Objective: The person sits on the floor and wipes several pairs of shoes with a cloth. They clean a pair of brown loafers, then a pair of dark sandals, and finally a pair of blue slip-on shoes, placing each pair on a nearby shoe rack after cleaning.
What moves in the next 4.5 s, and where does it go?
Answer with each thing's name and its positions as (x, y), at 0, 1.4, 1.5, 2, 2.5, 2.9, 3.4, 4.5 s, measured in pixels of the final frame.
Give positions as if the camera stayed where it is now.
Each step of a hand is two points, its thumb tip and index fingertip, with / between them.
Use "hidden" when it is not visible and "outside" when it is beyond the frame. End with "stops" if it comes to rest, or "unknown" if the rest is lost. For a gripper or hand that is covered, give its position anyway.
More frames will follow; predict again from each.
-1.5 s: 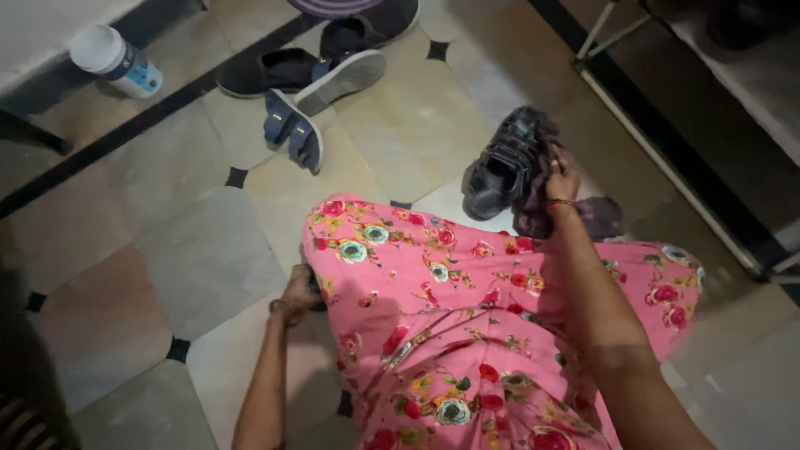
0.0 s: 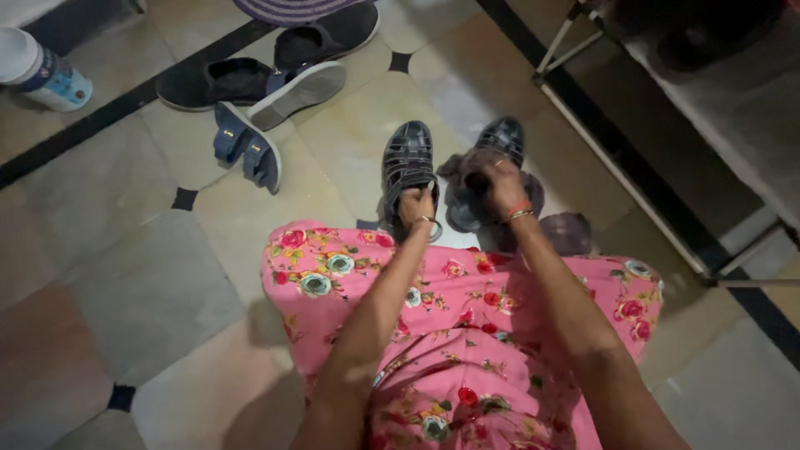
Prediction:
dark purple-brown cloth: (519, 202) (503, 194) (502, 196) (501, 201) (516, 198) (508, 191) (513, 191) (494, 181)
left hand: (431, 187)/(422, 193) (447, 191)/(439, 172) (446, 189)/(437, 168) (448, 194)/(432, 193) (453, 185)/(434, 171) (448, 192)/(437, 196) (457, 187)/(439, 176) (444, 189)/(434, 177)
right hand: (489, 180)/(482, 163) (408, 152)/(417, 126) (409, 161)/(415, 140) (425, 173)/(423, 159) (438, 132)/(427, 116) (436, 157)/(425, 143) (433, 135)/(427, 128) (419, 182)/(402, 169)

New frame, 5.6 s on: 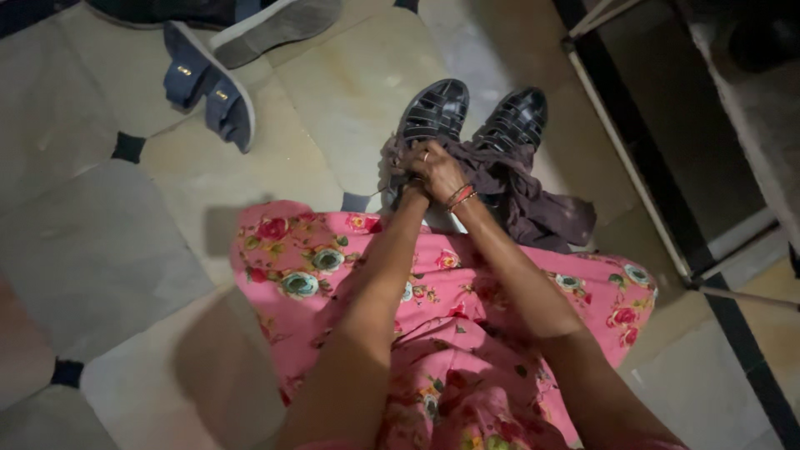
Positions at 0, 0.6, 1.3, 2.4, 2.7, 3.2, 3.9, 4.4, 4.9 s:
black fisherman sandal: (428, 135) (415, 132) (404, 125) (406, 130) (409, 127) (418, 135) stops
dark purple-brown cloth: (515, 194) (521, 188) (524, 206) (527, 208) (531, 214) (546, 227) (539, 222) (536, 226) (547, 219)
left hand: (438, 155)/(428, 135) (448, 155)/(434, 142) (439, 149)/(433, 140) (436, 151)/(430, 147) (435, 153)/(433, 149) (436, 157)/(441, 147) (440, 155)/(441, 144) (443, 152)/(435, 141) (444, 160)/(443, 133)
right hand: (424, 174)/(411, 167) (480, 119)/(474, 108) (437, 121)/(434, 110) (445, 106)/(441, 76) (443, 132)/(444, 128) (455, 159)/(455, 151) (451, 130)/(459, 103) (444, 178)/(443, 161) (464, 114)/(464, 92)

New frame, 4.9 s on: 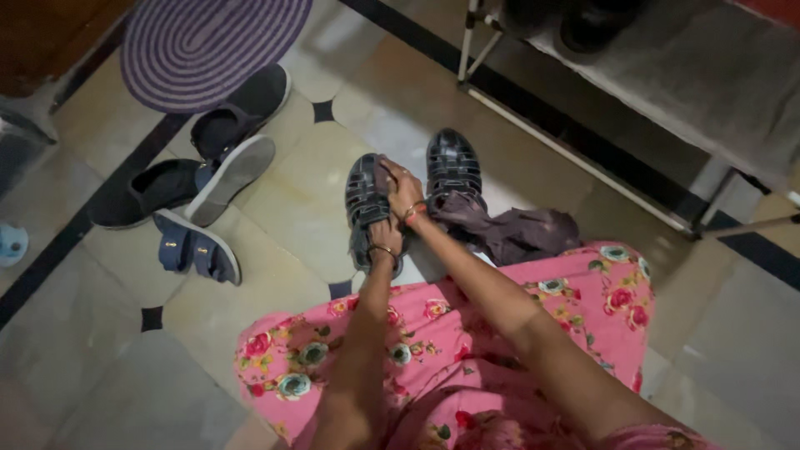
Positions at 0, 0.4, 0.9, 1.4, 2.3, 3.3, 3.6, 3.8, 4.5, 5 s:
dark purple-brown cloth: (506, 231) (503, 230) (505, 235) (507, 236) (505, 242) (508, 242) (502, 245) (498, 244) (474, 218) (466, 215)
left hand: (401, 219)/(391, 198) (396, 218)/(391, 201) (392, 212)/(390, 210) (394, 215)/(391, 212) (396, 221)/(392, 207) (400, 222)/(398, 219) (398, 219)/(394, 216) (396, 219)/(391, 215) (399, 216)/(393, 224) (397, 221)/(395, 226)
right hand: (391, 178)/(383, 162) (382, 184)/(380, 163) (401, 218)/(399, 212) (375, 184)/(373, 158) (409, 228)/(407, 221) (390, 201)/(385, 182) (406, 223)/(399, 212) (412, 227)/(409, 219) (365, 181)/(344, 164) (379, 205)/(353, 197)

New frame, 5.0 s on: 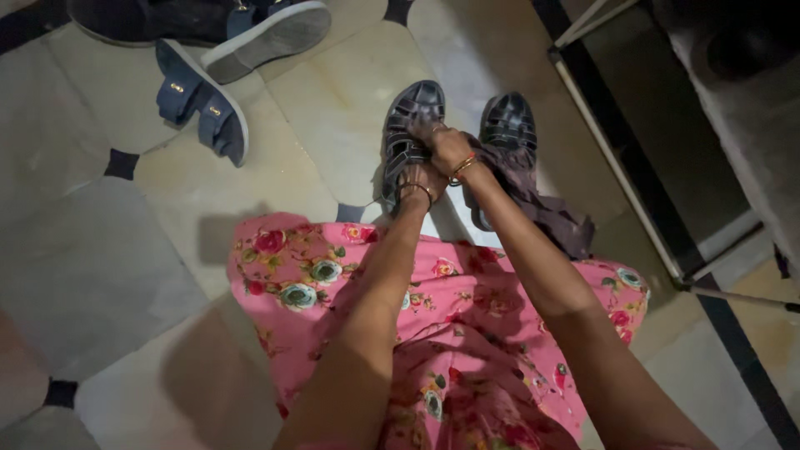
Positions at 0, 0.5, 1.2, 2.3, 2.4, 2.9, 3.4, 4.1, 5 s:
black fisherman sandal: (411, 144) (412, 146) (413, 149) (414, 147) (417, 151) (418, 147) (423, 146) (436, 160) (391, 138)
dark purple-brown cloth: (522, 194) (539, 203) (537, 208) (534, 206) (549, 216) (547, 216) (555, 223) (734, 220) (505, 243)
left hand: (444, 172)/(437, 176) (452, 163)/(440, 165) (454, 167)/(442, 172) (448, 175)/(436, 169) (451, 171)/(438, 172) (448, 166)/(435, 164) (449, 171)/(445, 164) (430, 223)/(435, 182) (455, 139)/(452, 144)
right hand: (437, 148)/(413, 128) (421, 87)/(402, 75) (409, 122)/(397, 115) (423, 134)/(418, 133) (438, 95)/(430, 93) (447, 122)/(448, 98) (464, 161)/(460, 146) outside (454, 193)/(464, 164)

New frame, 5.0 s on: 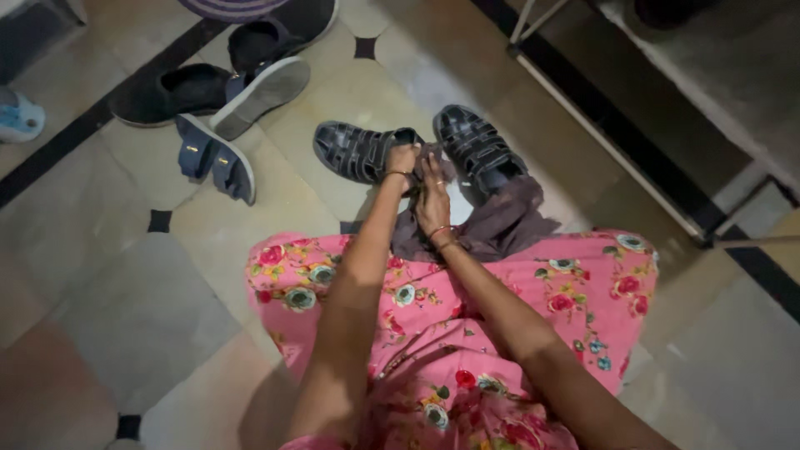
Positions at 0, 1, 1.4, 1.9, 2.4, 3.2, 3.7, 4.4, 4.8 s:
black fisherman sandal: (365, 153) (356, 165) stops
left hand: (422, 141)/(422, 147) (402, 133)/(412, 132) (405, 132)/(408, 130) (402, 135)/(412, 136) (400, 133)/(407, 132) (396, 137)/(408, 132) (399, 133)/(404, 131) (396, 133)/(411, 129) (400, 134)/(401, 129)
right hand: (424, 188)/(426, 159) (422, 192)/(415, 160) (413, 141)/(408, 114) (423, 185)/(418, 156) (422, 147)/(417, 124) (427, 178)/(417, 158) (416, 137)/(408, 120) (427, 173)/(417, 155) (425, 135)/(415, 122)

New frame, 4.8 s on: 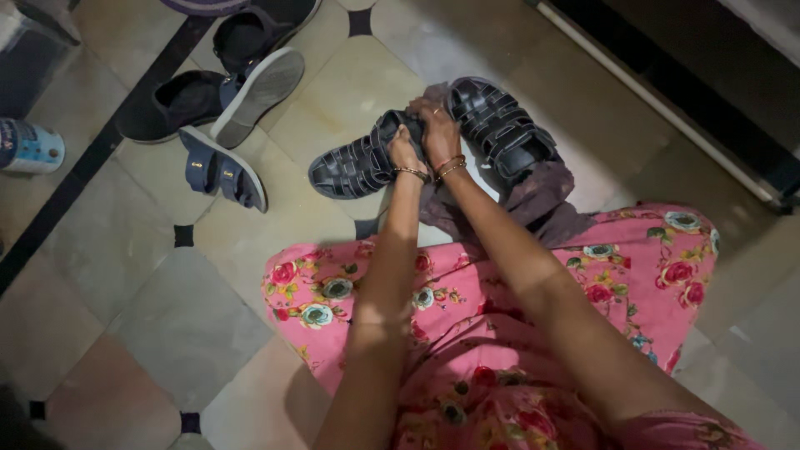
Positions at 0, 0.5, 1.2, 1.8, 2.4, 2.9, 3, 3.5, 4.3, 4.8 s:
black fisherman sandal: (362, 160) (360, 153) (375, 141) (392, 116) (389, 113) (392, 110) (392, 111) (387, 112) (391, 106) (398, 106)
dark purple-brown cloth: (512, 210) (505, 217) (495, 213) (497, 218) (459, 187) (475, 211) (477, 211) (464, 202) (466, 198) (486, 214)
left hand: (402, 119)/(403, 113) (404, 121)/(414, 123) (423, 144)/(404, 152) (411, 136)/(403, 129) (409, 144)/(404, 125) (412, 137)/(408, 130) (411, 136)/(409, 130) (399, 130)/(403, 121) (416, 132)/(409, 117) (418, 123)/(407, 124)
right hand: (426, 120)/(413, 107) (433, 166)/(427, 148) (444, 155)/(454, 146) (425, 151)/(435, 137) (410, 81)/(395, 58) (436, 152)/(417, 125) (440, 163)/(420, 137) (422, 104)/(406, 71) (418, 99)/(411, 67) (443, 152)/(440, 125)

